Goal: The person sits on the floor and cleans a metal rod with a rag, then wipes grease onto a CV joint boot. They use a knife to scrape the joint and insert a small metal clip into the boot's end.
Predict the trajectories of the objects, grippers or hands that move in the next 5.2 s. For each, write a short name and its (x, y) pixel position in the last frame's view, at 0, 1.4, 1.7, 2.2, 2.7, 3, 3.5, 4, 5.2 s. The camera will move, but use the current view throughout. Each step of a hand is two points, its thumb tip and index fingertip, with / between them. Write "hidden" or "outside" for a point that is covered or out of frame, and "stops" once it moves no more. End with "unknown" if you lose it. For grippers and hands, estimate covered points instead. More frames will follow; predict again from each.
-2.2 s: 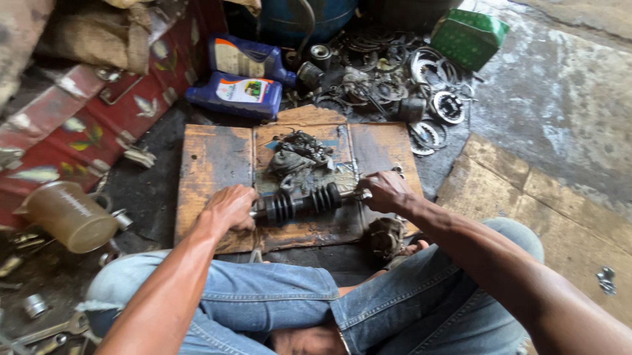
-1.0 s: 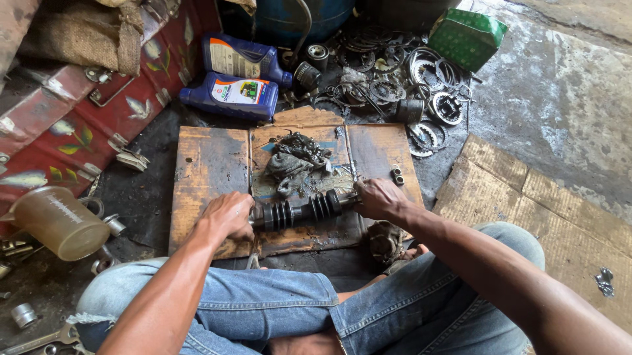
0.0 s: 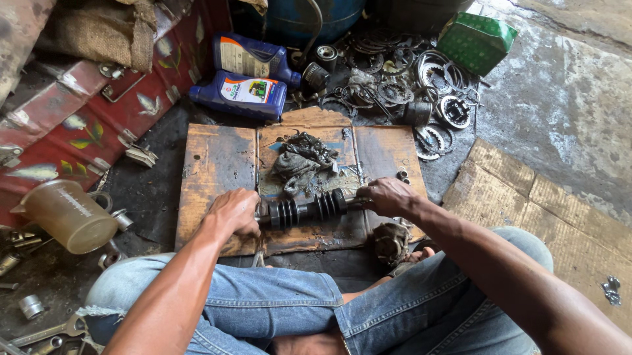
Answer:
small metal bushing: (402, 175) (402, 175) (402, 175) (402, 164) (410, 151) (401, 161) (393, 151) (359, 187) (359, 188)
right hand: (356, 207)/(358, 199) (367, 198)/(366, 167) (401, 170)/(412, 165) (406, 163)/(410, 166) (411, 152)/(414, 153) (404, 159)/(411, 161) (398, 150)/(386, 153) (361, 182)/(358, 183) (359, 181)/(356, 183)

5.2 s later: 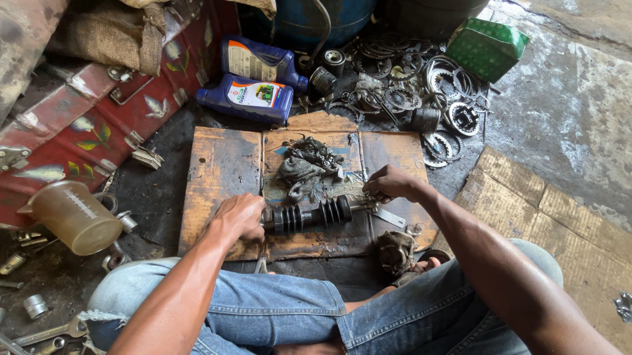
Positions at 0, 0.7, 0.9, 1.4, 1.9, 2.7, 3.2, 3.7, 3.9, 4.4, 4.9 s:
small metal bushing: (412, 190) (412, 190) (412, 190) (412, 190) (412, 190) (412, 190) (412, 190) (422, 161) (423, 157) (419, 169) (425, 163)
right hand: (367, 188)/(364, 190) (366, 187)/(362, 192) (365, 192)/(361, 193) (366, 197)/(365, 196) (374, 207)/(378, 197) (377, 207)/(386, 209) (401, 173)/(405, 163) (424, 163)/(428, 164) (422, 156)/(427, 157) (416, 168)/(426, 163) (427, 155)/(427, 156)

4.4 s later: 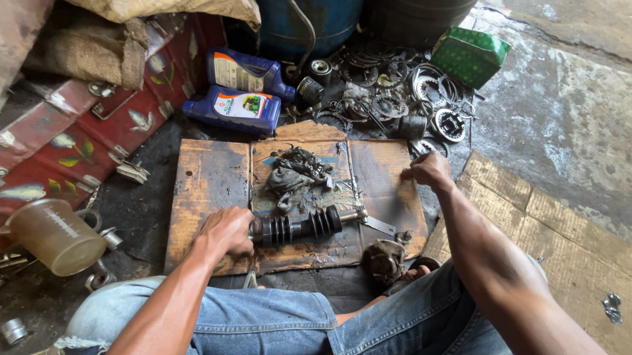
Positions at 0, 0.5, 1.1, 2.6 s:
right hand: (403, 174)/(412, 169) (413, 161)/(413, 162) (407, 172)/(408, 169) (408, 165)/(411, 171)

